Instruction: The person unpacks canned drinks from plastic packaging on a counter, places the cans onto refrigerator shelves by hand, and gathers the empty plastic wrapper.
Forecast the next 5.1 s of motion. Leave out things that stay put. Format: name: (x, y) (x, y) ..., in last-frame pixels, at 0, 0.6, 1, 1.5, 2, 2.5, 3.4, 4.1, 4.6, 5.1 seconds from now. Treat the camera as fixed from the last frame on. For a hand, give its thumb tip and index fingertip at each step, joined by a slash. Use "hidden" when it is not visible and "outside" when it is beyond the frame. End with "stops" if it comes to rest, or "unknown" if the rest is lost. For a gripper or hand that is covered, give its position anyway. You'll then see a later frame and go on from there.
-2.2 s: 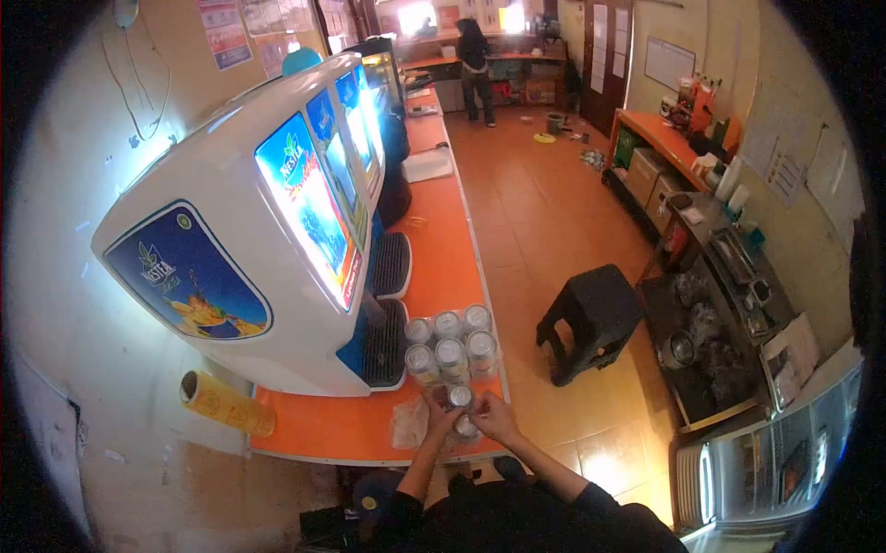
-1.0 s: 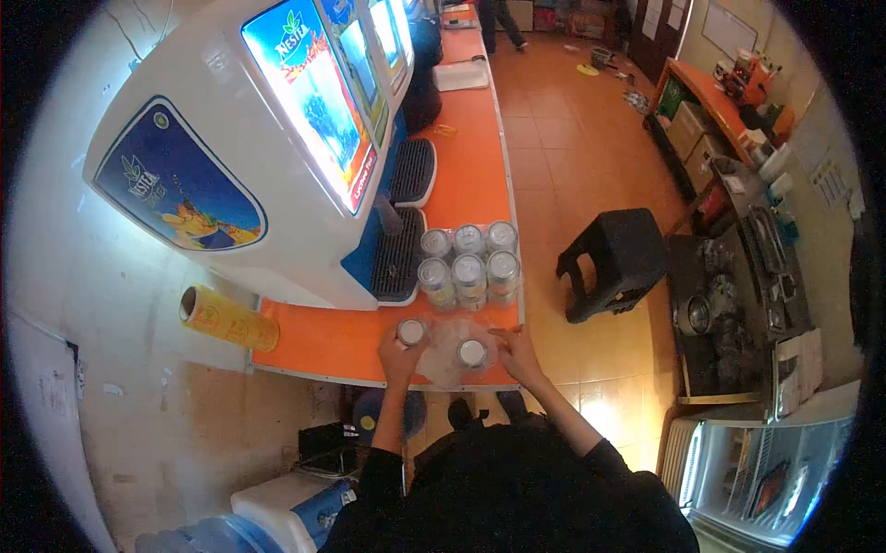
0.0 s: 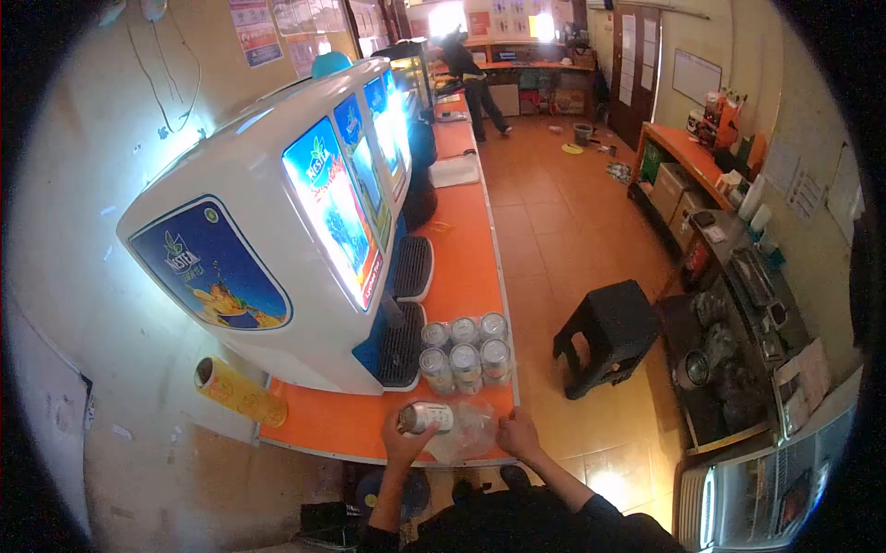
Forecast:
silver drink can: (418, 415) (417, 416) (404, 415) (357, 429) (732, 439) hidden hidden hidden hidden hidden
silver drink can: (426, 418) (482, 426) (496, 446) (525, 450) (753, 482) hidden hidden hidden hidden hidden
left hand: (441, 427)/(421, 405) (436, 425)/(412, 397) (423, 424)/(405, 407) (384, 430)/(339, 431) (748, 458)/(740, 425) unknown
right hand: (499, 432)/(502, 422) (464, 445)/(478, 412) (477, 465)/(489, 438) (518, 480)/(518, 453) (744, 493)/(765, 478) unknown

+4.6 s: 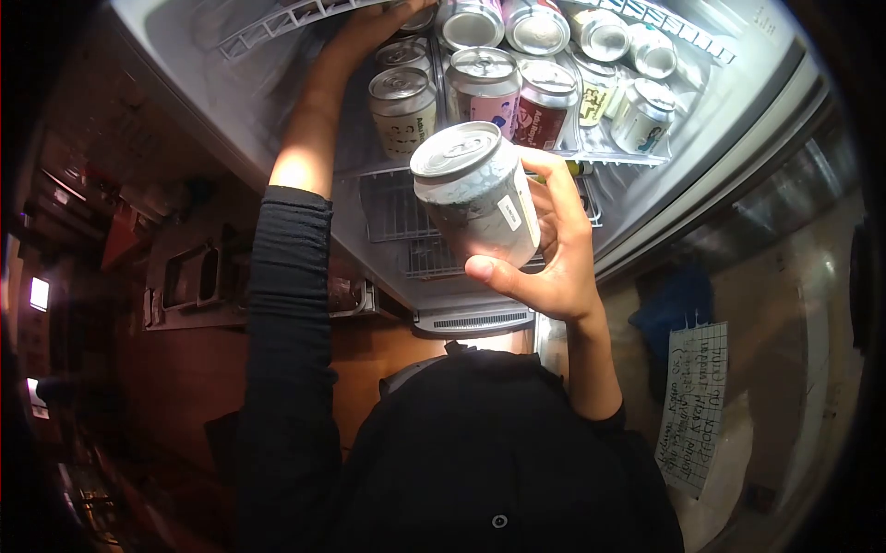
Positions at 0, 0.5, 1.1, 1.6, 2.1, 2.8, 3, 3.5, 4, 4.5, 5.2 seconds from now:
silver drink can: (475, 196) (447, 191) (475, 199) (469, 201) (461, 149) (390, 40) (386, 46) (387, 39) (403, 44) (386, 41) (387, 42)
left hand: (411, 7)/outside outside outside outside outside outside outside outside (366, 43)/(412, 46) (357, 55)/(391, 60) (323, 297)/(328, 278)
right hand: (473, 267)/(508, 158) (446, 256)/(472, 151) (463, 262)/(500, 164) (457, 262)/(496, 165) (440, 199)/(497, 107) (353, 62)/(430, 34) (357, 71)/(439, 13) (375, 64)/(424, 16) (415, 60)/(426, 9) (415, 56)/(432, 8) (354, 276)/(346, 263)

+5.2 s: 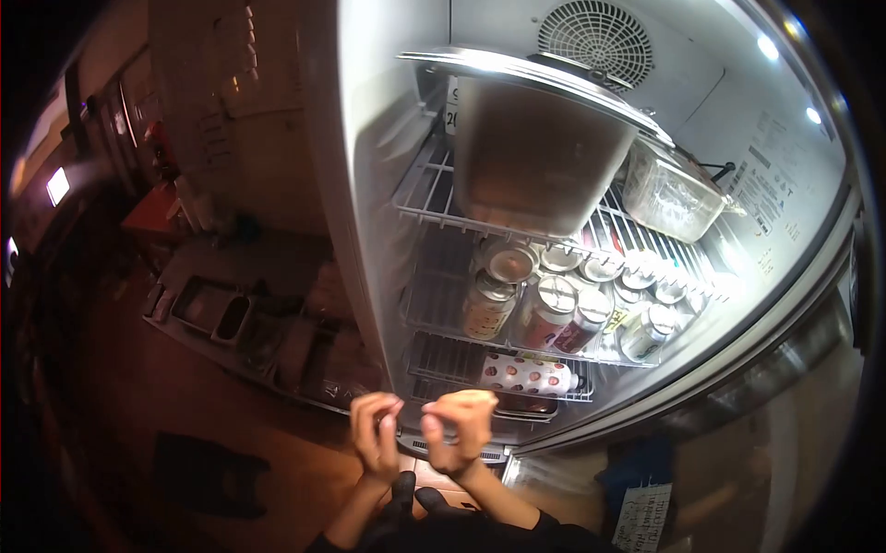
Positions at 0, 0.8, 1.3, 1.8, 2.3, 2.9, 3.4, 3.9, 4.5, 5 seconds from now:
left hand: (388, 416)/(394, 403) outside unknown
right hand: (431, 416)/(432, 408) outside unknown

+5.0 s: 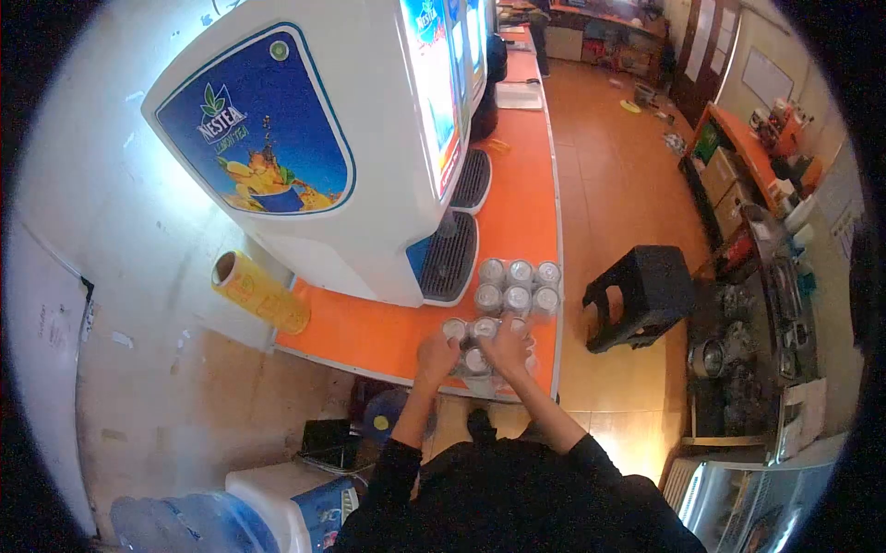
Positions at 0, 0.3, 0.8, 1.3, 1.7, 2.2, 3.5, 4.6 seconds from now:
silver can with pale label: hidden hidden hidden hidden hidden hidden (497, 327) (754, 410)
silver can with pale label: hidden hidden hidden hidden hidden hidden (440, 335) (709, 395)
left hand: (456, 339)/(445, 344) (446, 340)/(439, 341) (432, 340)/(435, 343) (428, 348)/(434, 341) (424, 345)/(421, 331) (457, 364)/(453, 343) (455, 338)/(427, 308) (716, 397)/(710, 369)
right hand: (479, 337)/(509, 315) (497, 343)/(509, 312) (517, 346)/(506, 318) (526, 343)/(516, 319) (501, 343)/(505, 319) (471, 372)/(478, 350) (512, 318)/(509, 300) (770, 406)/(760, 385)

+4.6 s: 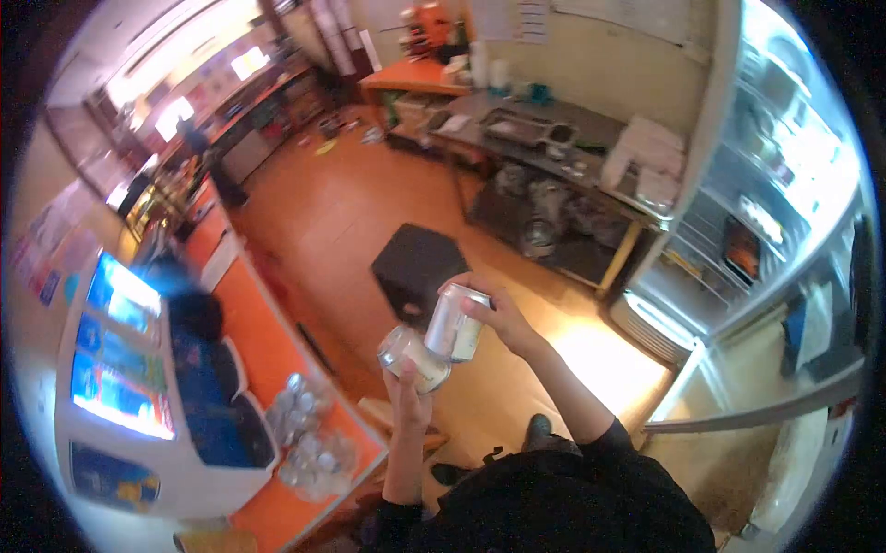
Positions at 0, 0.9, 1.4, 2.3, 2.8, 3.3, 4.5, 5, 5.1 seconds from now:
silver can with pale label: (457, 322) (759, 148) (747, 113) hidden hidden hidden hidden hidden hidden
silver can with pale label: (413, 359) (711, 189) (712, 164) (720, 178) (724, 170) (737, 134) hidden hidden hidden
left hand: (408, 361)/(395, 340) (719, 216)/(708, 174) (715, 187)/(712, 156) (723, 199)/(719, 171) (729, 191)/(723, 164) (740, 163)/(725, 127) (707, 170)/(711, 168) (626, 193)/(629, 190) (609, 221)/(609, 216)
right hand: (461, 303)/(448, 292) (749, 155)/(770, 144) (747, 112)/(746, 101) (735, 101)/(735, 93) (737, 101)/(737, 95) (736, 129)/(739, 120) (738, 99)/(736, 88) (738, 119)/(743, 123) (738, 107)/(739, 103)

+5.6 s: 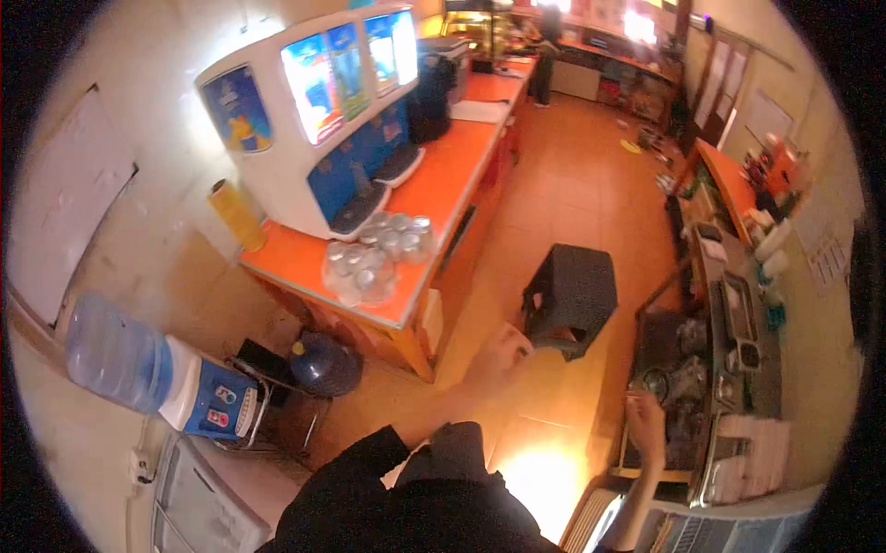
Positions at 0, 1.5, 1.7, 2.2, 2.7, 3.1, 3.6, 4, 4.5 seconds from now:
silver can with pale label: hidden (364, 238) (364, 246) (338, 266) (631, 476) hidden hidden hidden hidden
silver can with pale label: hidden (332, 254) (331, 265) (388, 295) (504, 352) (661, 503) (733, 527) (742, 529) (751, 544)
left hand: (518, 358)/(523, 349) (344, 260)/(330, 248) (333, 266)/(330, 257) (366, 248)/(359, 226) (513, 374)/(526, 336) (641, 525)/(674, 501) (717, 538)/(738, 538) (726, 533)/(743, 541) (738, 548)/(758, 544)
right hand: (630, 401)/(631, 397) (378, 222)/(371, 234) (377, 228)/(371, 241) (344, 244)/(345, 247) (612, 484)/(639, 469) unknown

